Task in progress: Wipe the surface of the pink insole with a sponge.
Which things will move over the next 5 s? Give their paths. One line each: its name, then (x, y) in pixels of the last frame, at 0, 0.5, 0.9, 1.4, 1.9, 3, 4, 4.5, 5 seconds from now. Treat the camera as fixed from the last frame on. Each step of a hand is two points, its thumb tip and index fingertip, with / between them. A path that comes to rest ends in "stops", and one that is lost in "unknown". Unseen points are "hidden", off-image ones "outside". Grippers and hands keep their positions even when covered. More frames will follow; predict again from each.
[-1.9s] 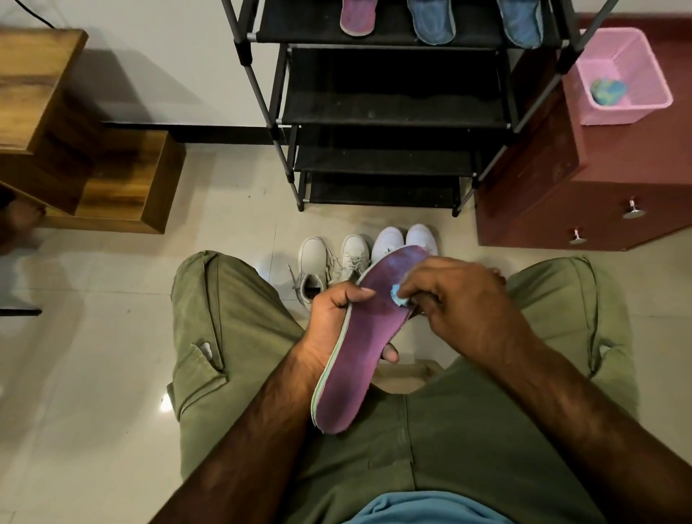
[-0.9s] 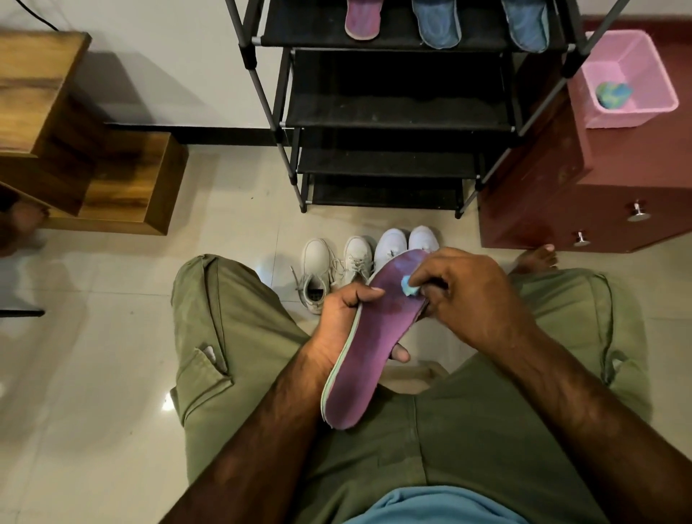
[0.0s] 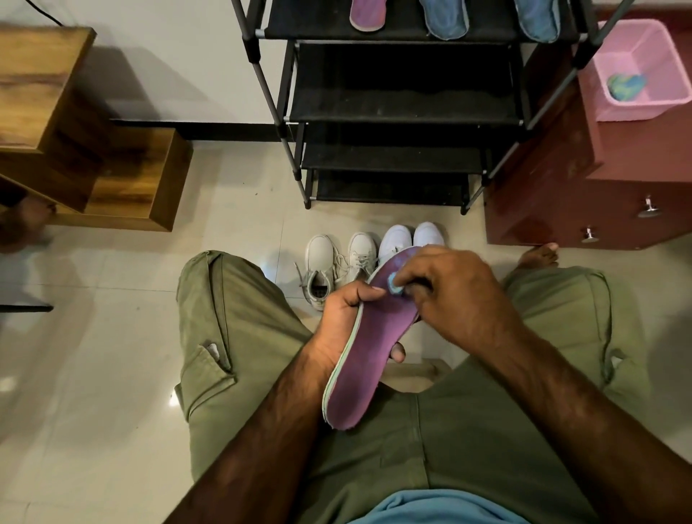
small blue-green sponge: (395, 283) (415, 256) (415, 252) (430, 269) (425, 280) (428, 263) (426, 270) (416, 251) (392, 281)
left hand: (382, 297)/(417, 296) (391, 302)/(413, 311) (395, 303)/(415, 312) (392, 304)/(418, 311) (389, 302)/(420, 303) (386, 293)/(417, 298) (388, 289)/(418, 294) (382, 270)/(416, 288) (378, 265)/(412, 284)
right hand: (409, 286)/(393, 280) (430, 259)/(413, 253) (431, 252)/(415, 246) (449, 275)/(429, 274) (438, 280)/(422, 281) (434, 270)/(422, 257) (433, 273)/(417, 268) (421, 254)/(410, 242) (402, 285)/(383, 273)

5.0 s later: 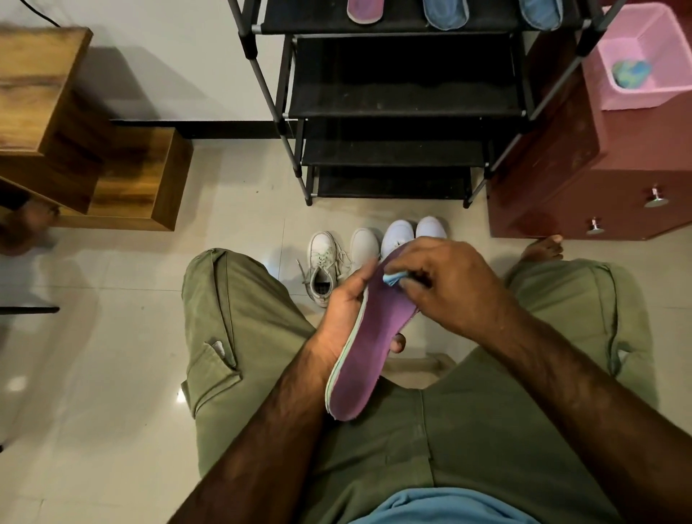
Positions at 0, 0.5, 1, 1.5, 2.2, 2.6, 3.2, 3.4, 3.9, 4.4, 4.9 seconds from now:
pink insole: (375, 328) (379, 325) (375, 327) (380, 322) (376, 304) (377, 302) (408, 283) (409, 279) (409, 278) (399, 262) (394, 266)
small blue-green sponge: (394, 278) (426, 278) (397, 266) (377, 298) (385, 310) (372, 331) (425, 255) (384, 299) (375, 323) (405, 290) (367, 331)
left hand: (380, 261)/(414, 280) (377, 259)/(422, 282) (376, 265)/(409, 277) (370, 267)/(413, 278) (373, 263)/(399, 269) (367, 260)/(398, 270) (387, 306)/(412, 272) (370, 269)/(409, 281) (374, 275)/(405, 282) (382, 282)/(399, 269) (374, 282)/(390, 270)
right hand: (404, 281)/(385, 270) (430, 280)/(415, 272) (404, 269)/(388, 257) (383, 299)/(366, 289) (390, 313)/(378, 301) (373, 339)/(367, 324) (430, 259)/(417, 242) (395, 297)/(374, 291) (383, 320)/(363, 317) (413, 291)/(397, 283) (373, 337)/(356, 326)

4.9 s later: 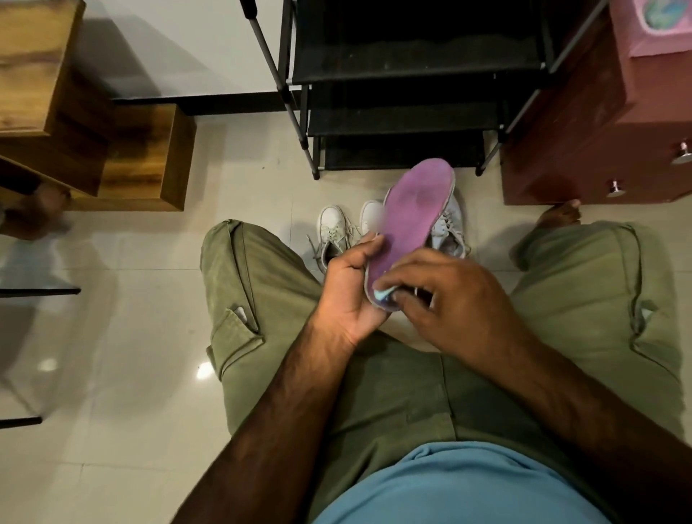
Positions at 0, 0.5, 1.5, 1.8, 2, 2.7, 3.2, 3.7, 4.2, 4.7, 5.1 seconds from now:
pink insole: (408, 232) (393, 209) outside outside outside outside outside outside hidden hidden hidden
pink insole with blue streaks: outside outside outside outside outside (391, 43) (398, 222) (373, 229) (377, 226) (376, 221) (375, 212)
small blue-green sponge: (384, 293) (450, 235) hidden hidden hidden (433, 45) (482, 222) (452, 256) (449, 261) (459, 247) (435, 260)
left hand: (389, 246)/(404, 235) (381, 225)/(392, 195) outside outside outside (384, 42)/(381, 34) (378, 183)/(389, 184) (392, 256)/(391, 235) (397, 254)/(391, 232) (398, 250)/(390, 226) (401, 246)/(407, 236)
right hand: (390, 299)/(372, 289) (453, 227)/(433, 222) outside outside outside (408, 21)/(407, 16) (446, 222)/(439, 210) (460, 265)/(435, 232) (457, 260)/(443, 244) (462, 255)/(456, 231) (439, 272)/(437, 250)

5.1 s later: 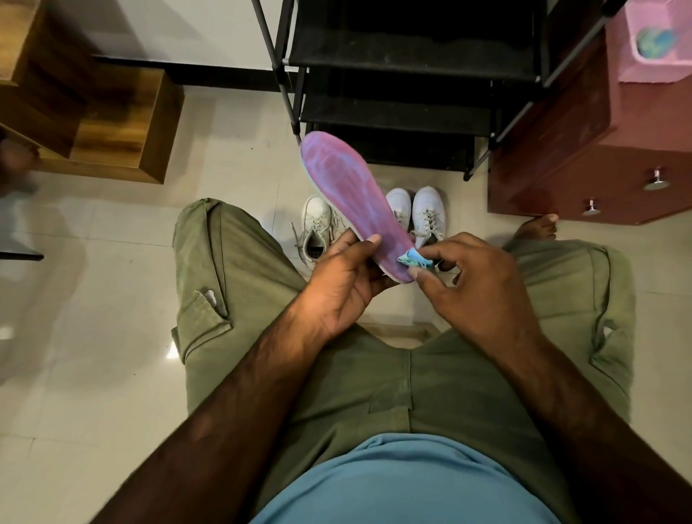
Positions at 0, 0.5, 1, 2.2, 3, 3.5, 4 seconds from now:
pink insole with blue streaks: (361, 205) (372, 205) (393, 215) (359, 195) (356, 201) (373, 195) (366, 202)
small blue-green sponge: (414, 259) (409, 277) (424, 264) (395, 272) (383, 271) (396, 245) (386, 267)
left hand: (382, 242)/(389, 233) (388, 269)/(392, 233) (393, 290)/(411, 247) (389, 278)/(401, 218) (347, 213)/(401, 224) (355, 209)/(408, 221) (367, 222)/(399, 223)
right hand: (416, 271)/(417, 250) (422, 283)/(405, 263) (444, 274)/(423, 266) (418, 280)/(393, 268) (399, 282)/(381, 266) (405, 249)/(394, 238) (403, 267)/(383, 258)

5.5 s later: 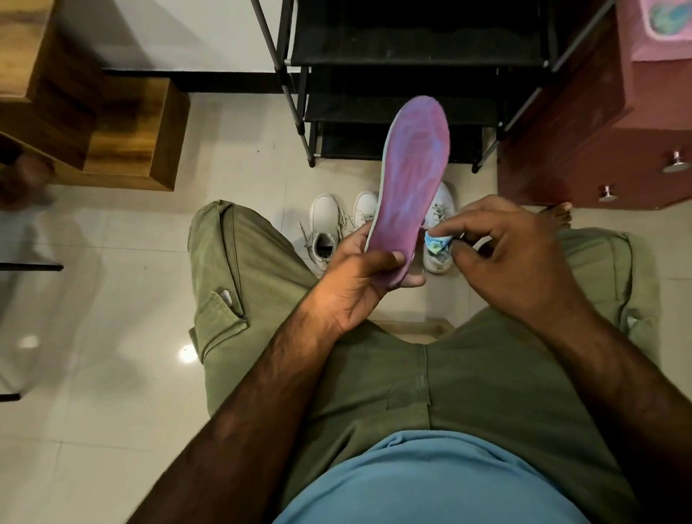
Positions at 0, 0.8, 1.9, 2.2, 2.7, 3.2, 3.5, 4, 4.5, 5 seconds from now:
pink insole with blue streaks: (408, 191) (435, 203) (429, 203) (432, 206) (429, 210) (422, 201) (420, 200) (418, 197) (421, 199) (426, 186)
small blue-green sponge: (437, 243) (429, 235) (409, 227) (406, 220) (411, 216) (393, 254) (392, 254) (413, 222) (409, 200) (421, 215)
left hand: (406, 263)/(407, 220) (399, 242)/(419, 232) (382, 227)/(418, 234) (385, 228)/(420, 231) (388, 227)/(417, 232) (388, 223)/(412, 230) (378, 222)/(413, 231) (377, 219)/(412, 225) (382, 221)/(413, 225) (400, 218)/(414, 223)
right hand: (455, 243)/(432, 226) (456, 238)/(435, 222) (427, 236)/(408, 221) (423, 222)/(405, 207) (429, 216)/(408, 203) (409, 264)/(387, 248) (410, 261)/(388, 247) (432, 219)/(411, 208) (424, 196)/(404, 182) (427, 219)/(417, 195)

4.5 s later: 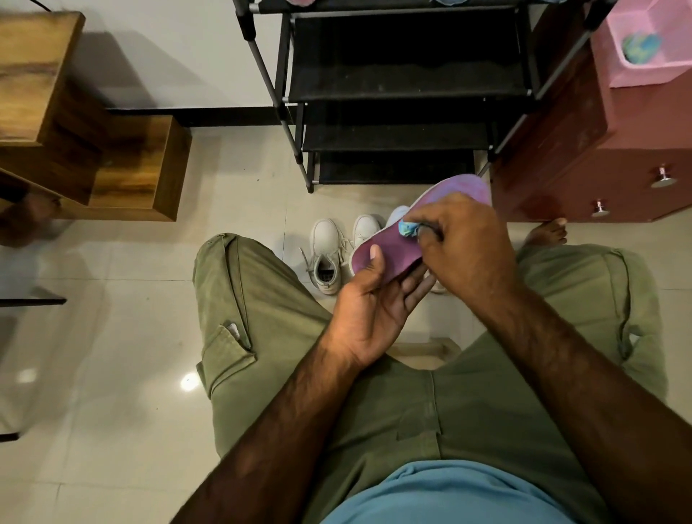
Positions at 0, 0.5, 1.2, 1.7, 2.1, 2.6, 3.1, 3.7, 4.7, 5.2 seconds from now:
pink insole with blue streaks: (419, 226) (424, 214) (409, 253) (387, 263) (380, 260) (393, 263) (398, 269) (396, 267) (393, 267) (399, 268)
small blue-green sponge: (409, 228) (421, 243) (415, 273) (417, 265) (388, 286) (388, 282) (377, 260) (388, 287) (396, 280) (410, 274)
left hand: (384, 250)/(413, 251) (401, 247)/(414, 249) (350, 233)/(418, 239) (357, 235)/(400, 236) (342, 238)/(399, 236) (355, 243)/(409, 241) (359, 249)/(415, 249) stops
right hand: (423, 224)/(403, 211) (427, 247)/(416, 224) (431, 274)/(407, 263) (421, 268)/(418, 242) (398, 294)/(378, 273) (394, 286)/(378, 270) (383, 264)/(367, 251) (394, 291)/(379, 277) (401, 287)/(385, 273) (415, 277)/(401, 267)

